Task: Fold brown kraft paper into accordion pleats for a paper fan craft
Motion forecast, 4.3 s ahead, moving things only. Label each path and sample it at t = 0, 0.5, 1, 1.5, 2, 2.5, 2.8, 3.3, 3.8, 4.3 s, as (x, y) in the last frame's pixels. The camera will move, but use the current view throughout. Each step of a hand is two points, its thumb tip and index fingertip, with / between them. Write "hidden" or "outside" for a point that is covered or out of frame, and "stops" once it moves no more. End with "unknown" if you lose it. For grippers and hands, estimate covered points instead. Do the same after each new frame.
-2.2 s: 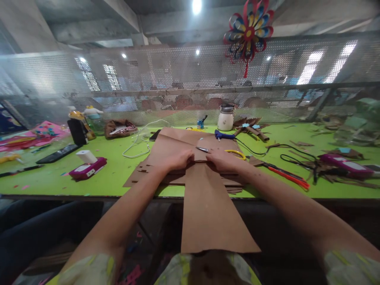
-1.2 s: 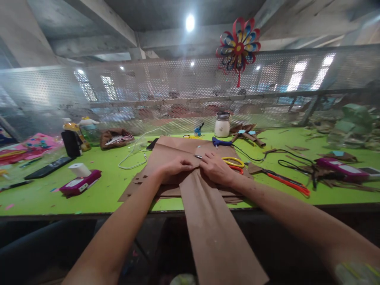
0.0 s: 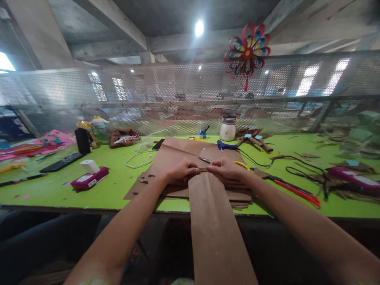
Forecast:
long brown kraft paper strip: (215, 226) (217, 225) (213, 225) (214, 226) (216, 224) (209, 222) (212, 219) (220, 213) (184, 160) (188, 224)
left hand: (202, 171)/(196, 178) (201, 170)/(193, 177) (204, 170)/(200, 177) (206, 171)/(203, 176) (203, 170)/(198, 176) (199, 170)/(198, 175) (198, 168)/(197, 173) (204, 171)/(208, 170) (189, 152)/(194, 158) (200, 172)/(200, 173)
right hand: (209, 168)/(213, 174) (208, 168)/(212, 174) (208, 171)/(209, 176) (206, 172)/(207, 176) (209, 169)/(215, 174) (215, 167)/(212, 172) (218, 162)/(211, 163) (212, 171)/(204, 168) (207, 171)/(207, 175) (202, 173)/(201, 175)

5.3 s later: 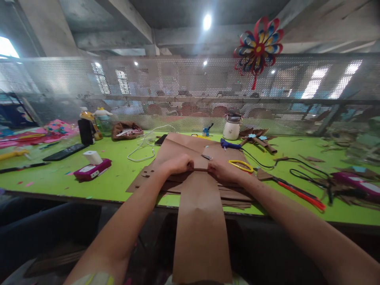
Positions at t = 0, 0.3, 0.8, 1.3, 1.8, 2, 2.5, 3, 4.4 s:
long brown kraft paper strip: (201, 222) (199, 220) (197, 218) (200, 221) (200, 222) (200, 222) (201, 214) (204, 216) (215, 213)
left hand: (191, 169)/(193, 171) (192, 168)/(194, 171) (193, 168)/(191, 170) (193, 169)/(191, 171) (192, 172)/(191, 174) (191, 172)/(190, 174) (200, 165)/(195, 171) (202, 167)/(203, 170) (203, 170)/(202, 174)
right hand: (211, 170)/(211, 173) (205, 170)/(205, 172) (210, 171)/(209, 172) (211, 173)/(211, 174) (212, 173)/(211, 174) (212, 173)/(210, 174) (211, 168)/(209, 169) (205, 163)/(206, 171) (210, 164)/(213, 172)

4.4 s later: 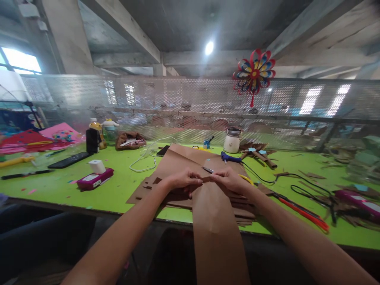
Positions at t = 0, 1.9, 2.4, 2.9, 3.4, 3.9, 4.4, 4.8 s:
long brown kraft paper strip: (216, 230) (214, 225) (207, 223) (210, 226) (200, 240) (211, 239) (210, 228) (208, 230)
left hand: (204, 183)/(203, 187) (201, 182)/(195, 187) (204, 184)/(200, 190) unknown
right hand: (212, 177)/(214, 185) (213, 178)/(214, 184) (212, 187)/(207, 183) (211, 180)/(210, 181) (206, 184)/(207, 186) (208, 186)/(207, 188) (210, 186)/(208, 188) (213, 187)/(211, 188)

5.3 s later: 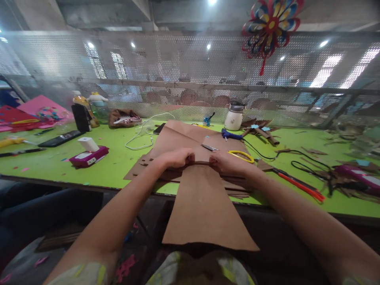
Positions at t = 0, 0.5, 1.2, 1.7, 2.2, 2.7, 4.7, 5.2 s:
long brown kraft paper strip: (205, 204) (204, 204) (216, 209) (207, 211) (202, 211) (203, 210) (219, 201) (226, 203)
left hand: (186, 163)/(193, 163) (185, 163)/(192, 164) (200, 156)/(198, 163) (201, 159)/(199, 164) (202, 157)/(201, 162) (203, 159)/(202, 162) (200, 156)/(196, 163) (206, 158)/(205, 165)
right hand: (216, 166)/(213, 166) (213, 167)/(213, 167) (210, 158)/(210, 160) (208, 158)/(205, 154) (206, 157)/(209, 163) (206, 159)/(203, 163) (215, 154)/(206, 146) (209, 162)/(204, 161)

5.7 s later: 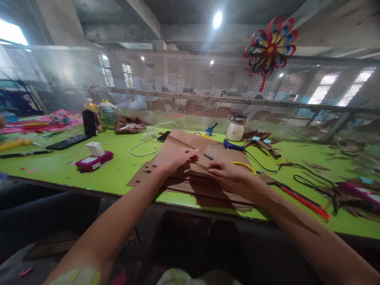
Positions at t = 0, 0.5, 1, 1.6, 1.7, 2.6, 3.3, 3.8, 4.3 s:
long brown kraft paper strip: (255, 196) (217, 222) (211, 218) (204, 215) stops
right hand: (208, 171)/(208, 174) (207, 171)/(208, 173) (209, 172)/(206, 173) (214, 173)/(213, 174) (214, 174)/(213, 174) (212, 173)/(212, 174) (214, 174)/(213, 176) (212, 168)/(209, 167) (209, 167)/(206, 165)

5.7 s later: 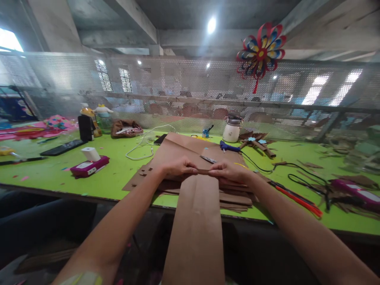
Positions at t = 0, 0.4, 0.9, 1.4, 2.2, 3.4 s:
long brown kraft paper strip: (198, 224) (198, 214) (170, 209) (179, 217) (198, 217) (199, 203)
left hand: (200, 173)/(195, 178) (193, 164)/(192, 170) unknown
right hand: (211, 174)/(213, 180) (216, 156)/(212, 164) (210, 170)/(204, 168) (200, 172)/(200, 175) (201, 174)/(203, 176) (211, 180)/(209, 180)

